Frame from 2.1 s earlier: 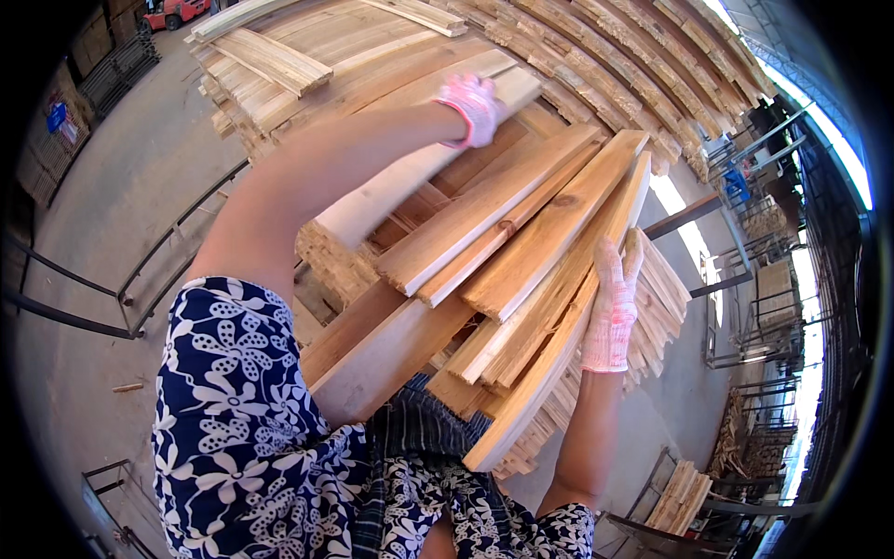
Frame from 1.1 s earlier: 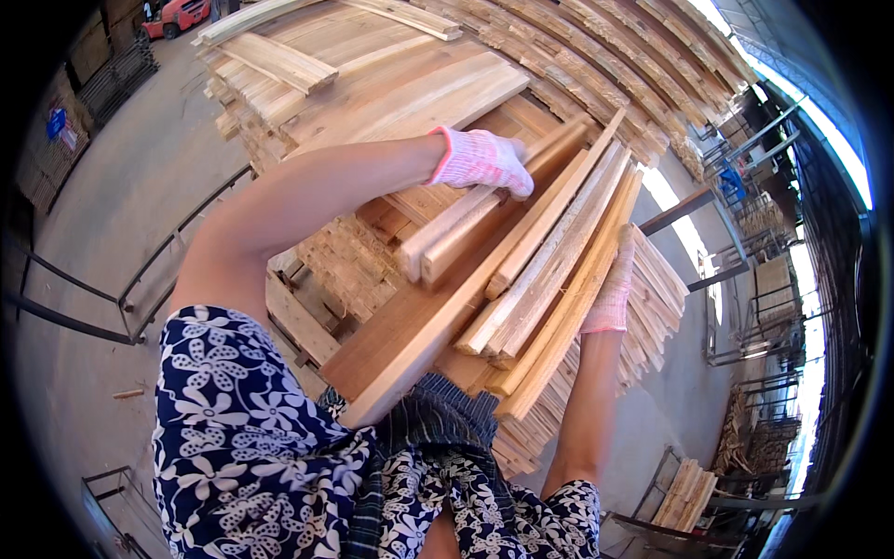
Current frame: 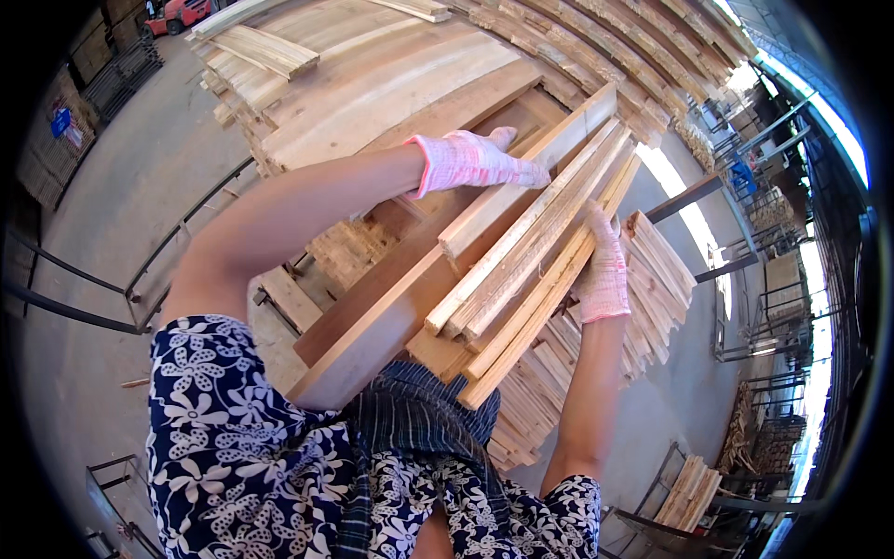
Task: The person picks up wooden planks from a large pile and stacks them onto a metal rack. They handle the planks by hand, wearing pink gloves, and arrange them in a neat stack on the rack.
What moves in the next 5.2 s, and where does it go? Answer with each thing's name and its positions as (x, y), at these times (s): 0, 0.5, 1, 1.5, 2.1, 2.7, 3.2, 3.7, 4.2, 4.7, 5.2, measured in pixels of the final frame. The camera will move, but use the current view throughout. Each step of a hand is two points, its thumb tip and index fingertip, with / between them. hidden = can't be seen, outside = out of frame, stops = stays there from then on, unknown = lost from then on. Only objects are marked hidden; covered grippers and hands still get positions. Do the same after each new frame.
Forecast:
bundle of wooden planks: (517, 252) (488, 221) (380, 122) (413, 139) (398, 127) (350, 148) (390, 145) hidden hidden hidden hidden
thin wooden strip: hidden hidden hidden (479, 183) (481, 185) (416, 80) (140, 5) (142, 85) (160, 163) stops
long wooden plank: (391, 321) (357, 317) (247, 205) (271, 200) (273, 193) (226, 191) stops
long wooden plank: hidden hidden hidden (239, 178) (241, 170) (186, 180) stops
short wooden plank: hidden hidden hidden hidden hidden hidden (384, 142) (445, 101) (580, 245) (495, 208) (493, 209)
yellowish wooden plank: hidden hidden hidden hidden hidden hidden hidden (403, 82) (403, 82) (376, 116) (398, 113)
knotty wooden plank: hidden hidden hidden (384, 83) (384, 76) (376, 71) (369, 67) stops
left hand: (539, 182)/(510, 137) (531, 161)/(526, 116) (378, 66)/(381, 42) (370, 91)/(358, 50) (359, 98)/(349, 63) (393, 72)/(403, 63) outside (351, 135)/(371, 98) (417, 201)/(440, 159) (379, 110)/(413, 86) (418, 121)/(416, 81)
right hand: (591, 207)/(597, 204) (582, 175)/(575, 169) (459, 81)/(494, 81) (525, 155)/(566, 158) (489, 134)/(518, 120) (449, 20)/(467, 5) (413, 62)/(472, 47) (483, 39)/(489, 50) (583, 201)/(612, 180) (519, 149)/(555, 138) (472, 88)/(513, 86)

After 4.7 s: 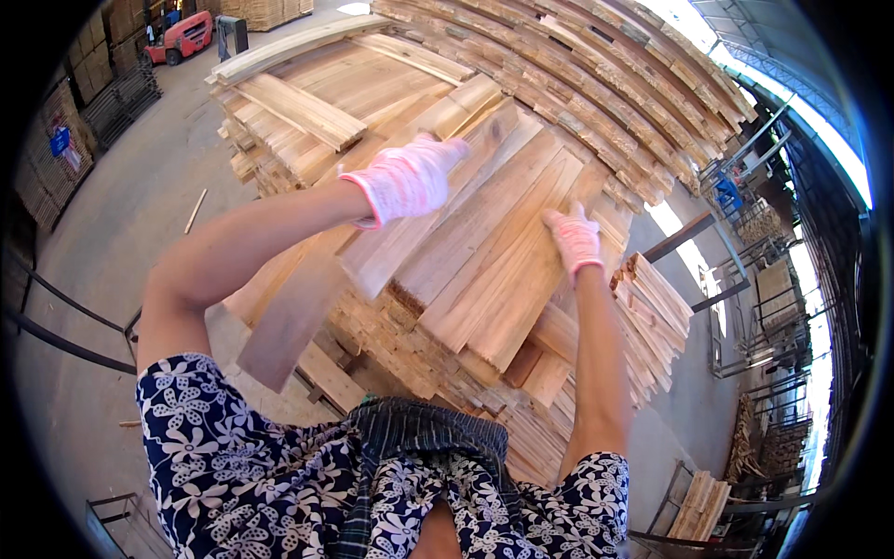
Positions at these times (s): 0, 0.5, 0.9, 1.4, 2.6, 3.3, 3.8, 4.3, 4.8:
long wooden plank: (310, 293) (310, 293) (310, 293) (310, 293) (336, 188) (411, 215) (449, 202) (434, 188) (286, 258)
long wooden plank: (272, 279) (272, 279) (272, 279) (272, 279) (242, 277) hidden hidden hidden hidden
yellowish wooden plank: (426, 196) (444, 192) (503, 236) (585, 307) (541, 284) stops
knotty wooden plank: (450, 115) (450, 115) (393, 170) (401, 155) (462, 198) (478, 141) (603, 309) (570, 297) (562, 297)
left hand: (427, 189)/(456, 163) (459, 197)/(452, 153) (469, 143)/(457, 122) (417, 171)/(419, 136) (358, 218)/(359, 143) (409, 260)/(413, 171) (487, 190)/(472, 147) (475, 149)/(467, 109) (254, 213)/(268, 193)
right hand: (542, 217)/(571, 201) (507, 163)/(536, 155) (532, 174)/(520, 174) (606, 258)/(598, 257) (475, 114)/(482, 109) (484, 144)/(494, 134) (610, 252)/(627, 247) (567, 244)/(596, 240) (588, 242)/(596, 231)

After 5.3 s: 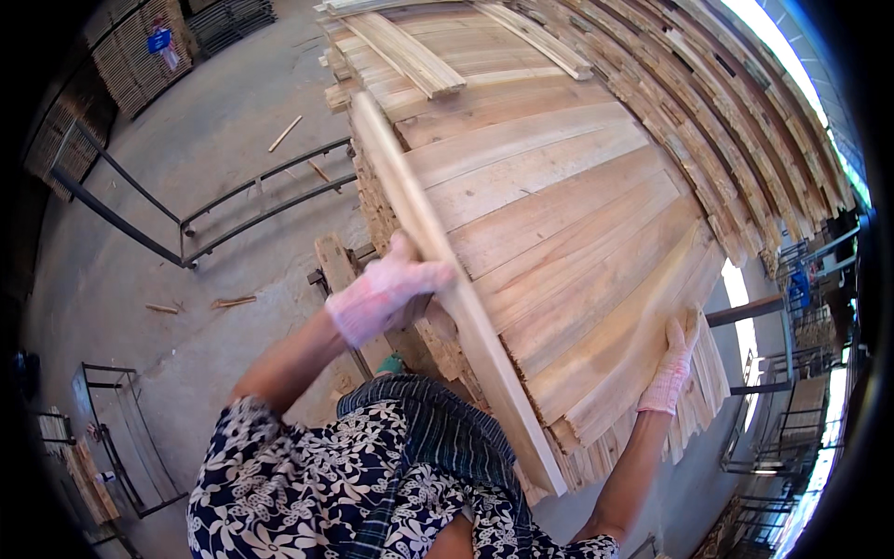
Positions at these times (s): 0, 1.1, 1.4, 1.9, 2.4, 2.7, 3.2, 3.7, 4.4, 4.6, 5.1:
long wooden plank: (447, 273) (358, 274) (410, 247) (413, 187) (452, 177) (449, 182) (479, 240) stops
left hand: (448, 268)/(436, 235) (357, 190)/(361, 219) (416, 190)/(415, 213) (423, 149)/(440, 166) (347, 77)/(364, 63) (361, 75)/(402, 60) (338, 58)/(382, 42) (586, 180)/(621, 189) (607, 352)/(611, 335) (628, 338)/(623, 315) (642, 322)/(636, 300)
right hand: (676, 314)/(692, 303) (680, 328)/(695, 319) (653, 316)/(676, 299) (516, 391)/(526, 303) (554, 354)/(575, 304) (557, 357)/(573, 306) (515, 341)/(539, 301) (560, 345)/(612, 314) (531, 426)/(535, 420) (596, 401)/(599, 397) (620, 379)/(625, 388)

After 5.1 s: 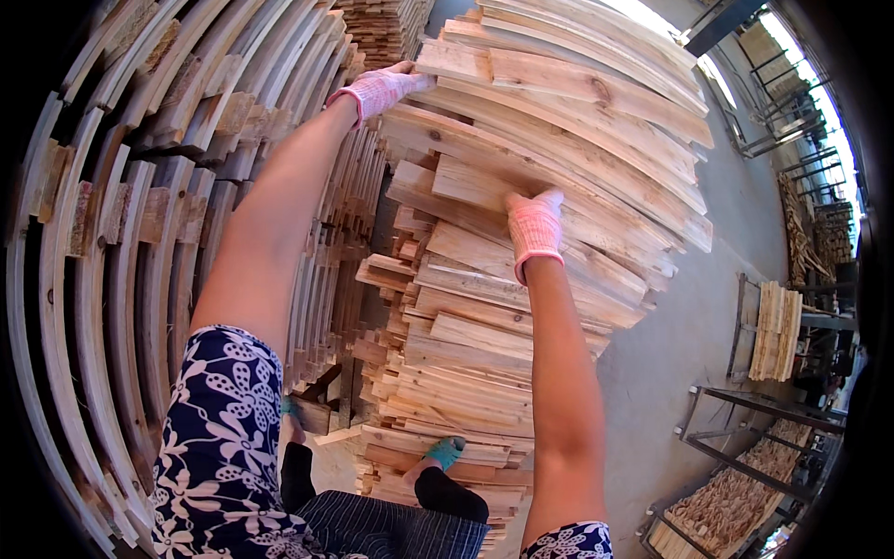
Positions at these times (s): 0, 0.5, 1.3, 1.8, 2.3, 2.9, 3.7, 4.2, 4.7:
small bundle of wooden planks: (538, 175) (558, 245) (461, 463) (464, 502) (575, 526) hidden hidden hidden hidden
left hand: (437, 82)/(414, 66) (420, 242)/(411, 227) (404, 492)/(412, 471) (439, 552)/(430, 492) outside/(410, 536) unknown
right hand: (509, 197)/(539, 198) (556, 266)/(543, 248) (466, 489)/(463, 464) (480, 512)/(470, 491) outside/(620, 558) unknown

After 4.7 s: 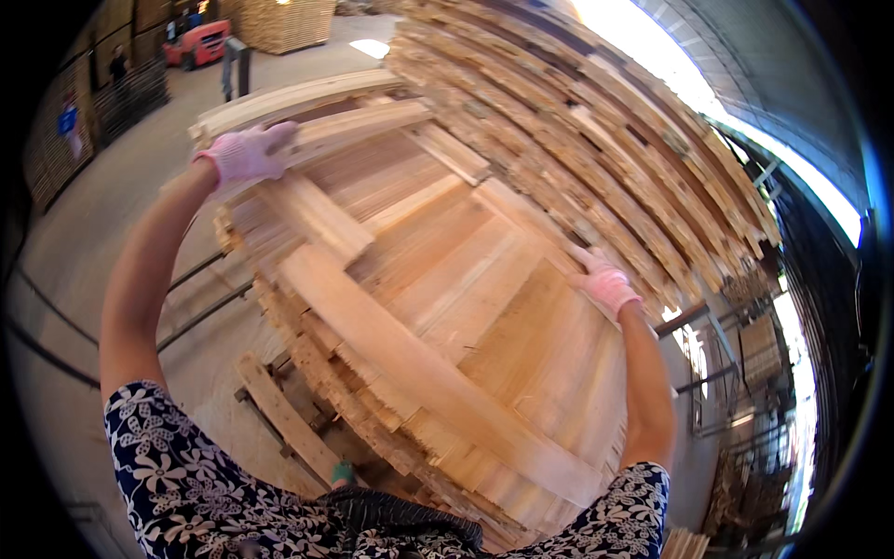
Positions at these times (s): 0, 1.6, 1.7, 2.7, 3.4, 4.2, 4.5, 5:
small bundle of wooden planks: (328, 136) (447, 393) (452, 397) (485, 237) (485, 237) hidden hidden hidden
pair of wooden planks: (545, 238) (569, 258) stops
bundle of wooden planks: hidden hidden hidden hidden (686, 413) (660, 392) (637, 400) (646, 406)
left hand: (269, 168)/(284, 124) (380, 390)/(438, 348) (381, 391)/(438, 348) (487, 202)/(479, 191) (637, 413)/(639, 401) (589, 323)/(578, 315) (608, 336)/(596, 332) (601, 396)/(588, 381)
right hand: (568, 281)/(566, 244) (519, 472)/(531, 418) (533, 472)/(550, 419) (599, 484)/(589, 484) (565, 463)/(552, 459) (647, 414)/(640, 414) (609, 401)/(599, 410) (620, 428)/(604, 428)

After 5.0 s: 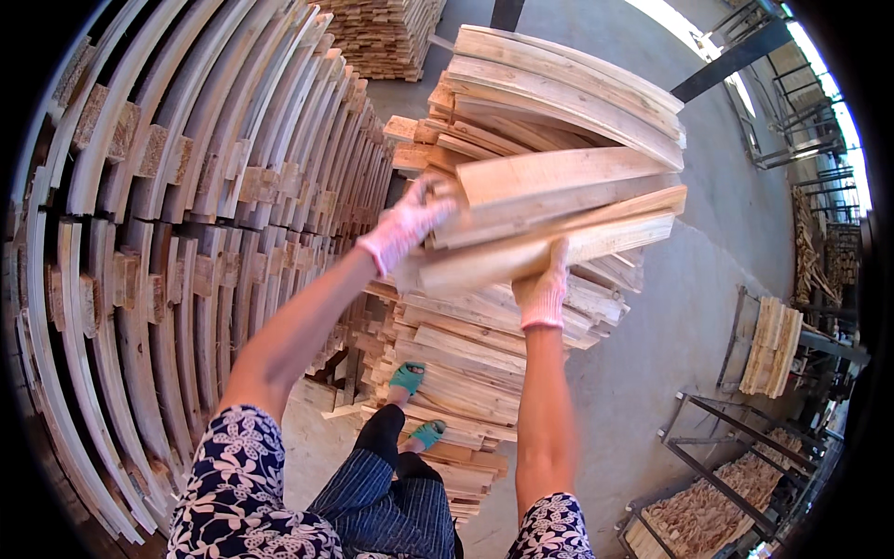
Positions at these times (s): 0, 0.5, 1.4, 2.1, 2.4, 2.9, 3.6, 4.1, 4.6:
bundle of wooden planks: (538, 224) (554, 266) (486, 484) (387, 503) (185, 536) (76, 388) (80, 413) hidden hidden
brownish wooden plank: (573, 105) (573, 105) (573, 105) (573, 105) (573, 105) (573, 105) (573, 105) (506, 150) (523, 176)
left hand: (460, 209)/(444, 181) (536, 234)/(508, 209) (457, 521)/(432, 467) (408, 506)/(380, 436) (278, 513)/(233, 402) (83, 358)/(73, 311) (80, 296)/(68, 243) (461, 290)/(458, 275) (460, 161)/(453, 157)
right hand: (565, 242)/(551, 237) (551, 289)/(562, 274) (528, 495)/(505, 479) (480, 493)/(460, 457) (323, 530)/(344, 435) (87, 334)/(137, 292) (225, 342)/(248, 295) (515, 250)/(547, 218) (587, 251)/(579, 216)

